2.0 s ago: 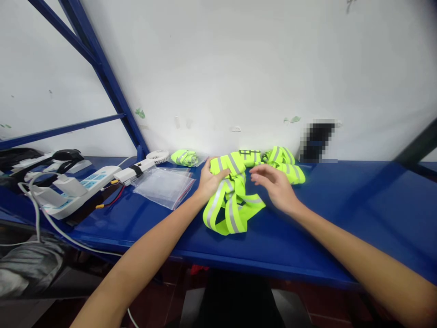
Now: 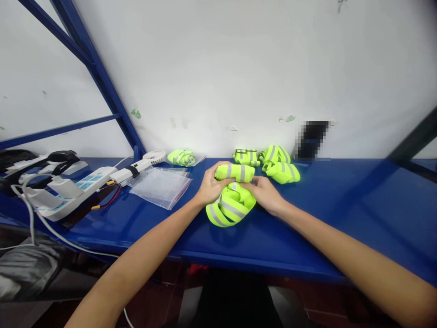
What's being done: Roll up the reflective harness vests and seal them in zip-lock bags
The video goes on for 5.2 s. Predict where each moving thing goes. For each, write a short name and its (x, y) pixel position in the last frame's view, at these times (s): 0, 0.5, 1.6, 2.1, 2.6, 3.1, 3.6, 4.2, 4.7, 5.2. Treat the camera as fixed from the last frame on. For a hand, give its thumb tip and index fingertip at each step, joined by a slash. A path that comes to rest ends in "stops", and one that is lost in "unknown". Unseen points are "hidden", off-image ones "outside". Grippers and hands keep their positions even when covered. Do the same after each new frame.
neon yellow reflective harness vest: (232, 194) (230, 196) (239, 188) (242, 188) (242, 190) (245, 193) (239, 192) (238, 192) (241, 188) (234, 183)
left hand: (236, 179)/(232, 166) (232, 181)/(232, 171) (242, 179)/(243, 174) (242, 183)/(245, 176) (249, 186)/(247, 180) (252, 190)/(253, 179) (248, 191)/(246, 182) (247, 191)/(246, 181) (229, 168)/(246, 173) (227, 171)/(233, 167)
right hand: (238, 184)/(235, 179) (248, 169)/(236, 169) (251, 174)/(248, 164) (252, 177)/(251, 165) (253, 176)/(251, 166) (255, 177)/(253, 166) (252, 176)/(248, 167) (244, 178)/(250, 169) (242, 185)/(244, 164) (252, 186)/(244, 159)

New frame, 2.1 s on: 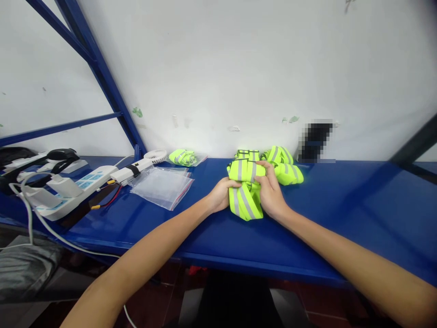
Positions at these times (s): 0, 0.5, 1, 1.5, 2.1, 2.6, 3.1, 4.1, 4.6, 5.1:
neon yellow reflective harness vest: (246, 189) (246, 191) (248, 194) (243, 192) (242, 193) (245, 188) (238, 183) (248, 186) (259, 183) (255, 190)
left hand: (245, 183)/(248, 177) (253, 187)/(251, 180) (256, 190)/(257, 180) (252, 192)/(250, 182) (251, 192)/(249, 182) (233, 168)/(250, 173) (231, 171)/(236, 167) (242, 176)/(251, 176) (224, 173)/(229, 165) (180, 208)/(194, 176)
right hand: (256, 178)/(255, 165) (257, 177)/(255, 166) (259, 178)/(258, 166) (256, 176)/(252, 167) (248, 179)/(254, 169) (246, 186)/(248, 164) (256, 187)/(248, 159) (241, 181)/(247, 176) (261, 164)/(267, 173) (252, 171)/(258, 179)

